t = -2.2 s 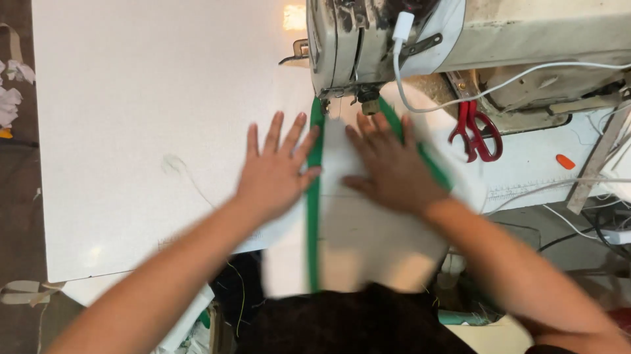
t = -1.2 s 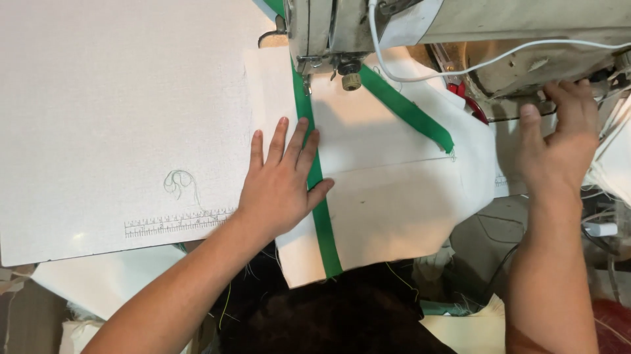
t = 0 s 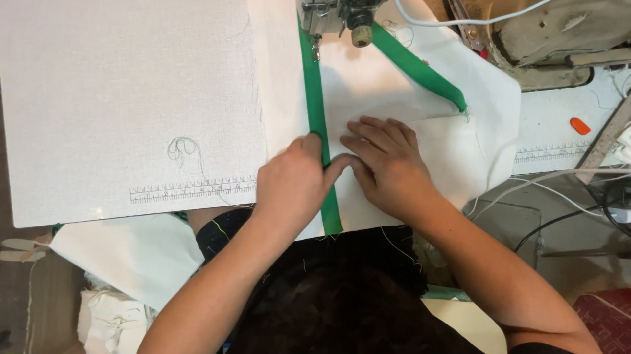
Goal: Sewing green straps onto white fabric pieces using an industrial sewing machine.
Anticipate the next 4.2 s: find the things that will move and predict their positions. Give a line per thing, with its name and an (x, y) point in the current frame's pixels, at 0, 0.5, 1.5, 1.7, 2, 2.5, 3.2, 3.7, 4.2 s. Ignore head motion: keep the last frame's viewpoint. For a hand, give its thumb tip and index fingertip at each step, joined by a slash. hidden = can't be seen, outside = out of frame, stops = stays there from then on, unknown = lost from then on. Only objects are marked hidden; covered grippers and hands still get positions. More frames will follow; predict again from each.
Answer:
white fabric panel: (380, 110) (381, 111) (378, 91) (382, 72) (375, 71) (378, 74) (386, 55) (390, 36) (393, 42)
green strap: (317, 123) (311, 133) (314, 92) (313, 74) (311, 73) (311, 75) (307, 53) (309, 59) (309, 52)
left hand: (339, 159)/(316, 163) (309, 150)/(306, 171) (333, 168)/(320, 114) (332, 151)/(318, 96) (333, 165)/(316, 96) (329, 175)/(317, 106) (323, 144)/(310, 84) (320, 94)/(312, 24) (317, 77)/(309, 22)
right hand: (350, 157)/(344, 141) (351, 157)/(341, 142) (333, 171)/(326, 127) (330, 154)/(323, 108) (342, 144)/(332, 115) (348, 188)/(331, 171) (342, 165)/(327, 142) (339, 122)/(321, 99) (606, 54)/(613, 40)

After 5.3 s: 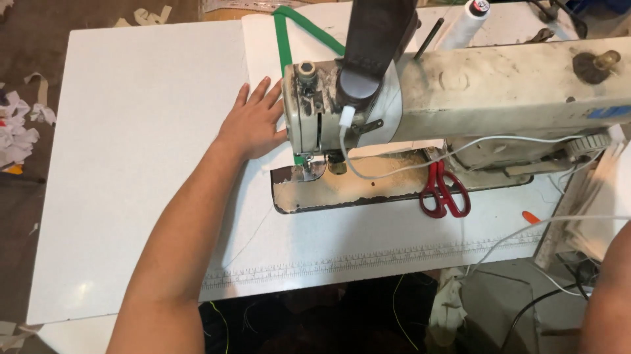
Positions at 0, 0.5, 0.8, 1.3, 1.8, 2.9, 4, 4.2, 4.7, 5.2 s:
white fabric panel: (311, 54) (307, 61) (152, 64) (132, 185) (129, 242) (129, 239) (149, 191) (141, 217) (152, 260) (152, 260)
green strap: (285, 54) (283, 56) (134, 81) (122, 236) (235, 243) (189, 287) (229, 218) (226, 233) (223, 287) (215, 290)
red-handled scissors: (440, 179) (440, 179) (440, 179) (434, 178) (385, 273) (447, 176) (452, 177) stops
left hand: (300, 126)/(292, 94) (298, 132)/(296, 97) (198, 94)/(150, 81) (226, 213)/(206, 170) (257, 260)/(226, 215) (240, 185)/(220, 153) outside outside outside outside

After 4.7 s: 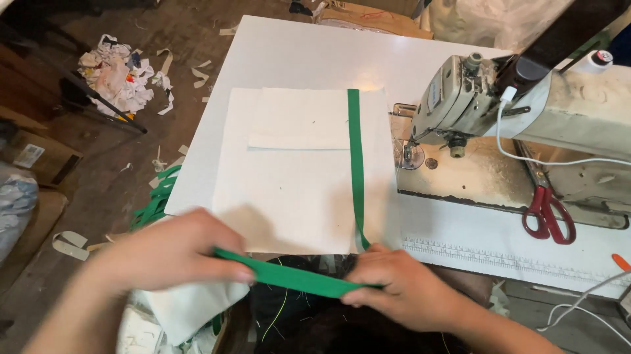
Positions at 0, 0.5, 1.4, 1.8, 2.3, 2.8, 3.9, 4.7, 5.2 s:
green strap: (358, 202) (361, 196) (344, 190) (354, 183) (354, 182) (355, 178) stops
tangle of green thread: (300, 194) (300, 194) (300, 194) (300, 194) (300, 194) (300, 194) (300, 194) (284, 185) hidden
left hand: (252, 278)/(217, 278) (260, 260)/(242, 255) (332, 120)/(334, 102) (338, 115)/(340, 101) (334, 111)/(335, 96) (330, 104)/(333, 90) (350, 117)/(345, 97) (260, 160)/(261, 161) (344, 140)/(345, 118)
right hand: (343, 302)/(351, 302) (293, 266)/(286, 263) (343, 215)/(341, 203) (354, 211)/(345, 202) (358, 219)/(346, 204) (366, 225)/(350, 203) (358, 229)/(343, 199) stops

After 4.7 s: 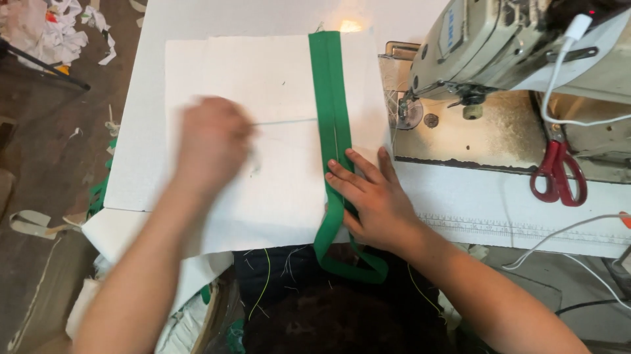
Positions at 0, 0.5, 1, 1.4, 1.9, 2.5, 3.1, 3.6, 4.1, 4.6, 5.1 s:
white fabric panel: (281, 143) (284, 143) (282, 132) (278, 120) (278, 119) (296, 116) (280, 124) (274, 127) (272, 130) (276, 128) (277, 124)
orange tailor's chalk: (625, 219) (625, 219) (625, 219) (625, 219) (625, 219) outside (502, 177) (349, 172) (338, 177) (327, 179) (584, 180)
left hand: (221, 130)/(222, 130) (323, 98)/(323, 67) (330, 94)/(325, 65) (331, 86)/(325, 55) (336, 174)/(333, 140) (340, 191)/(331, 137) (346, 187)/(334, 146) (348, 198)/(335, 143) (349, 203)/(335, 144) (345, 197)/(334, 142) (357, 205)/(341, 143)
right hand: (340, 207)/(328, 176) (342, 210)/(329, 177) (344, 220)/(334, 203) (342, 217)/(335, 191) (503, 186)/(505, 162) outside/(625, 212) (500, 183)/(503, 177) (357, 175)/(353, 168) (347, 178)/(342, 177) (334, 174)/(340, 184) (587, 182)/(595, 181)

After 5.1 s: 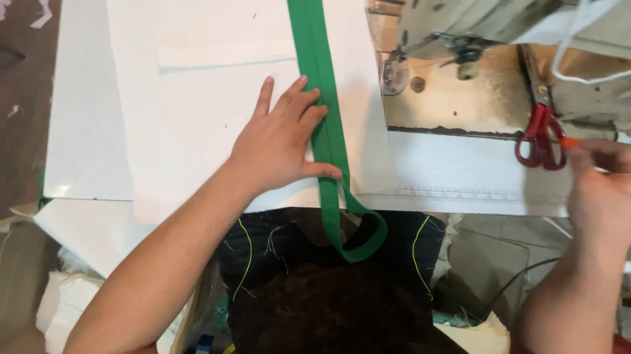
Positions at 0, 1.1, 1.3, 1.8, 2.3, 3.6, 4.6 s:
white fabric panel: (251, 88) (268, 144) (327, 162) (417, 162) (423, 158) (432, 163) (429, 159)
green strap: (326, 118) (238, 171) (303, 181) (392, 164) (378, 161) (378, 155) (369, 158)
orange tailor's chalk: (569, 143) (602, 150) stops
left hand: (345, 178)/(324, 110) (253, 162)/(242, 113) (321, 193)/(318, 142) (407, 193)/(409, 144) (390, 188)/(386, 143) (369, 82)/(364, 63) (355, 150)/(359, 118)
right hand: (572, 144)/(580, 143) (288, 128)/(284, 93) (358, 169)/(365, 128) (427, 122)/(431, 103) (387, 135)/(382, 104) (386, 137)/(377, 121) (380, 134)/(373, 115)

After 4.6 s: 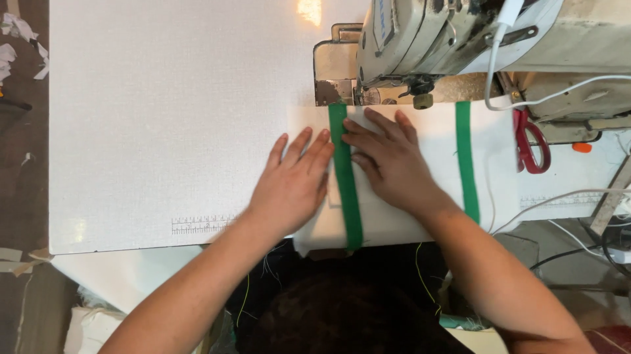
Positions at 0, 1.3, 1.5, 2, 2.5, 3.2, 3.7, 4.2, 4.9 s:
white fabric panel: (404, 177) (424, 170) (424, 172) (420, 168) (420, 172) stops
green strap: (346, 182) (356, 177) (356, 176) (357, 177) (357, 180) (355, 180) (355, 179) (356, 181) (352, 175)
left hand: (331, 176)/(331, 145) (354, 169)/(349, 129) (354, 170)/(351, 129) (354, 169)/(350, 126) (354, 169)/(348, 127) (355, 171)/(346, 130) (356, 170)/(348, 129) (358, 169)/(351, 126) (355, 164)/(351, 117)
right hand: (355, 157)/(346, 139) (368, 152)/(364, 120) (376, 112)/(374, 102) (368, 98)/(369, 104) (394, 95)/(398, 94) (371, 110)/(367, 109) (394, 101)/(402, 85) (368, 168)/(365, 129) (363, 167)/(357, 126)

